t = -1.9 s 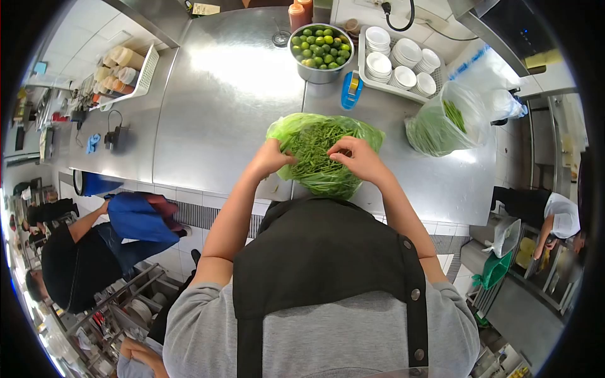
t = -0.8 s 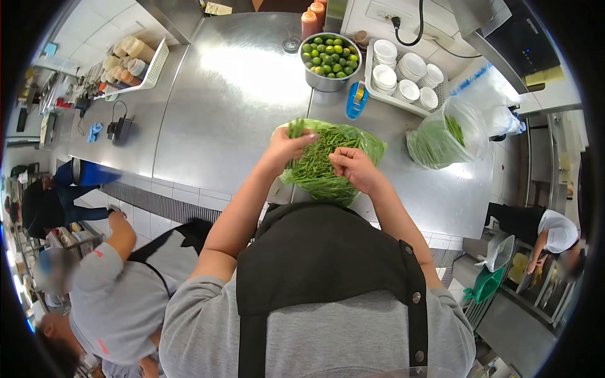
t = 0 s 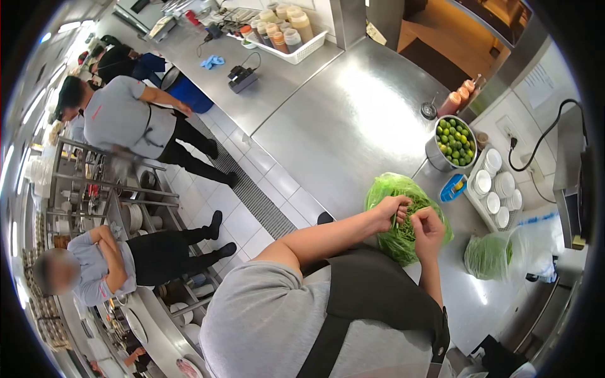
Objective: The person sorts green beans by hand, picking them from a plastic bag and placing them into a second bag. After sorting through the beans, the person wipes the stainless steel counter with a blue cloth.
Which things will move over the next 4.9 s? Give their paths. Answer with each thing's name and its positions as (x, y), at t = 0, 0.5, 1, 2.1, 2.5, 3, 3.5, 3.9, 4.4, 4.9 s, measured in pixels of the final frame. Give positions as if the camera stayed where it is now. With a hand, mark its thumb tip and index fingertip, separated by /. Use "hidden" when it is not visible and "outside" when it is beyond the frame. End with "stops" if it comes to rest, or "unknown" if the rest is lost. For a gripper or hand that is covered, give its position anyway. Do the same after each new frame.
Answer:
bunch of green beans: (395, 214) (382, 202) (386, 209) (406, 193) (412, 203) (413, 203) (416, 210) (417, 212) (410, 205) (403, 194)
left hand: (410, 198)/(404, 204) (384, 205)/(379, 204) (381, 219)/(380, 213) (421, 198)/(420, 192) (427, 213)/(427, 210) (430, 210)/(430, 209) (426, 221)/(425, 221) (430, 222)/(429, 223) (421, 190)/(426, 196) (412, 176)/(417, 180)
right hand: (414, 215)/(416, 220) (407, 228)/(410, 223) (405, 236)/(407, 233) (419, 219)/(418, 222) (425, 217)/(422, 224) (418, 220)/(414, 230) (433, 221)/(430, 214) (438, 215)/(437, 219) (431, 222)/(421, 219) (425, 222)/(419, 227)

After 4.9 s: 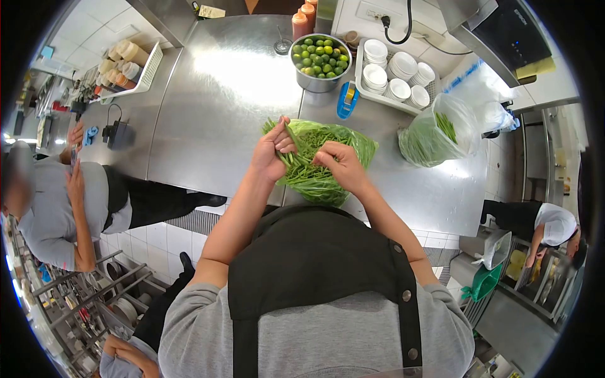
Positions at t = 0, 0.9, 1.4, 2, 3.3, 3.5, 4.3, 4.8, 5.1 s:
bunch of green beans: (281, 143) (276, 150) (272, 148) (299, 152) (308, 148) (292, 141) (277, 136) (275, 136) (283, 138)
left hand: (279, 120)/(286, 120) (271, 129)/(278, 131) (290, 134)/(289, 140) (321, 160)/(316, 153) (328, 148)/(327, 149) (308, 130)/(310, 131) (290, 119)/(288, 121) (289, 119)/(285, 121) (301, 121)/(298, 121)
right hand: (319, 154)/(318, 162) (297, 169)/(298, 163) (315, 144)/(312, 135) (327, 138)/(322, 131) (337, 149)/(340, 151) (321, 154)/(320, 160) (314, 150)/(313, 152) (325, 149)/(321, 150) (315, 152)/(312, 154)

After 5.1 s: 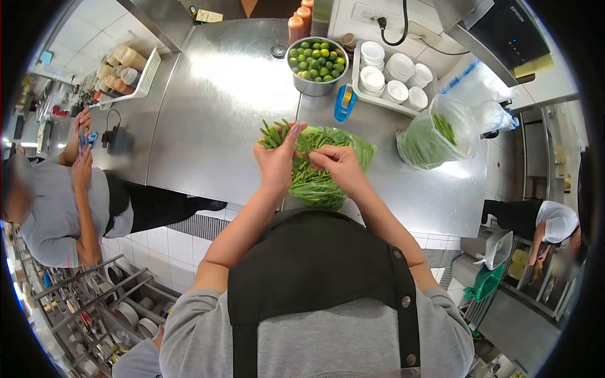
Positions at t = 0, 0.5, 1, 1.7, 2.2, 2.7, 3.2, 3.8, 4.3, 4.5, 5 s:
bunch of green beans: (279, 143) (285, 146) (260, 156) (269, 157) (316, 164) (327, 164) (299, 160) (302, 162) (307, 176) stops
left hand: (297, 126)/(294, 126) (294, 126)/(297, 127) (255, 136)/(260, 133) (273, 140)/(276, 138) (327, 148)/(322, 146) (337, 149)/(334, 149) (302, 142)/(305, 144) (303, 136)/(306, 135) (302, 154)/(308, 152) (300, 151)/(304, 158) (299, 147)/(298, 160)
right hand: (312, 157)/(309, 159) (315, 160)/(315, 160) (351, 161)/(331, 154) (302, 317)/(280, 316) (359, 319)/(338, 321) (352, 313)/(328, 314) (286, 286)/(256, 277) (385, 179)/(368, 158) (341, 172)/(339, 167) (331, 174)/(332, 173) (332, 193)/(331, 183)

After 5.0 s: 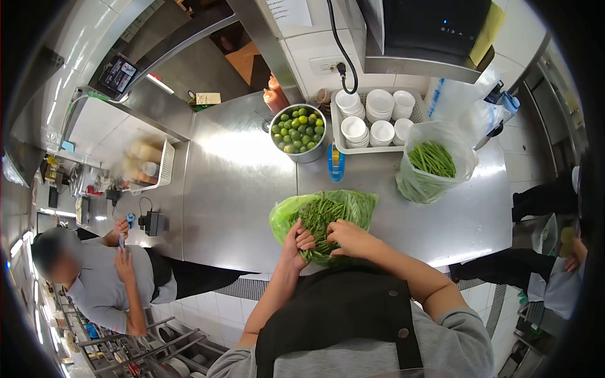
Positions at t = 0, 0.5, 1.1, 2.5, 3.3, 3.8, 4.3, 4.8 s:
bunch of green beans: (307, 243) (315, 263) (304, 247) (327, 229) (317, 230) (319, 236) (315, 232) (307, 235)
left hand: (298, 219)/(297, 232) (328, 242)/(323, 254) (304, 224)/(309, 241) (339, 236)/(332, 232) (333, 231)/(331, 227) (330, 240)/(327, 237) (328, 231)/(329, 231) (307, 218)/(316, 219)
right hand: (335, 253)/(333, 245) (337, 254)/(337, 250) (350, 253)/(349, 252) (345, 228)/(343, 225) (338, 220)/(338, 219) (336, 228)/(337, 226) (334, 220)/(333, 220) (335, 236)/(339, 233)

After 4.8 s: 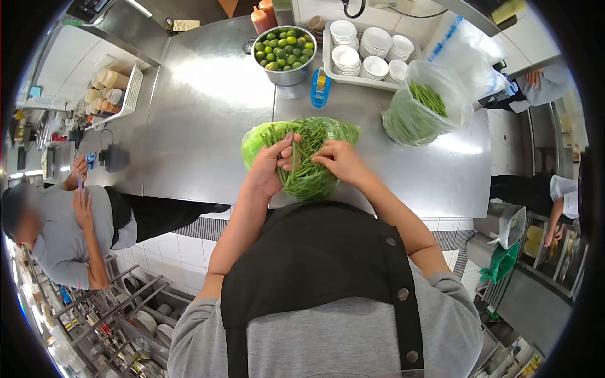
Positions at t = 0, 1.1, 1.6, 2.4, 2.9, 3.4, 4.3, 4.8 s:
bunch of green beans: (285, 154) (259, 143) (281, 156) (301, 146) (260, 140) (263, 150) (293, 144) (255, 140)
left hand: (287, 135)/(297, 137) (264, 124)/(274, 125) (292, 138)/(296, 143) (317, 143)/(313, 140) (268, 121)/(265, 126) (258, 130)/(262, 134) (314, 146)/(310, 144) (265, 120)/(263, 122)
right hand: (315, 161)/(319, 160) (325, 150)/(321, 148) (332, 151)/(327, 149) (345, 120)/(342, 124) (305, 151)/(306, 157) (317, 144)/(317, 144) (321, 137)/(321, 134) (312, 153)/(309, 148)

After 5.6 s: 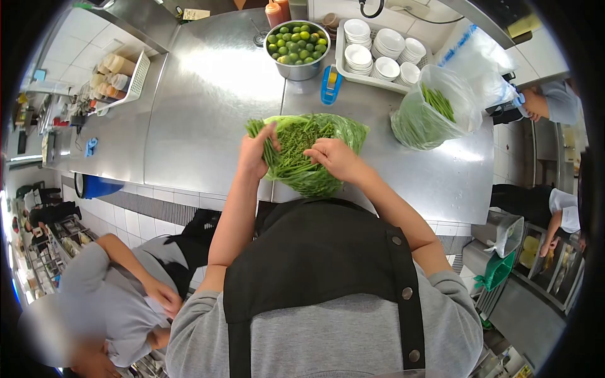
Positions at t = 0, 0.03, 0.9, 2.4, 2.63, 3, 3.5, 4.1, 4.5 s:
bunch of green beans: (263, 140) (265, 141) (279, 142) (277, 142) (266, 138) (278, 139) (277, 143) (284, 149) (252, 137)
left hand: (275, 124)/(274, 129) (280, 132)/(277, 136) (296, 153)/(289, 149) (287, 120)/(290, 122) (275, 118)/(279, 121) (285, 119)/(290, 127) (299, 142)/(295, 143) (306, 145)/(302, 145) (264, 120)/(268, 122)
right hand: (307, 154)/(314, 159) (307, 156)/(314, 160) (331, 133)/(326, 133) (307, 143)/(311, 146) (308, 152)/(313, 153) (311, 160)/(313, 159) (309, 141)/(313, 141) (310, 137)/(313, 134) (323, 150)/(331, 152)

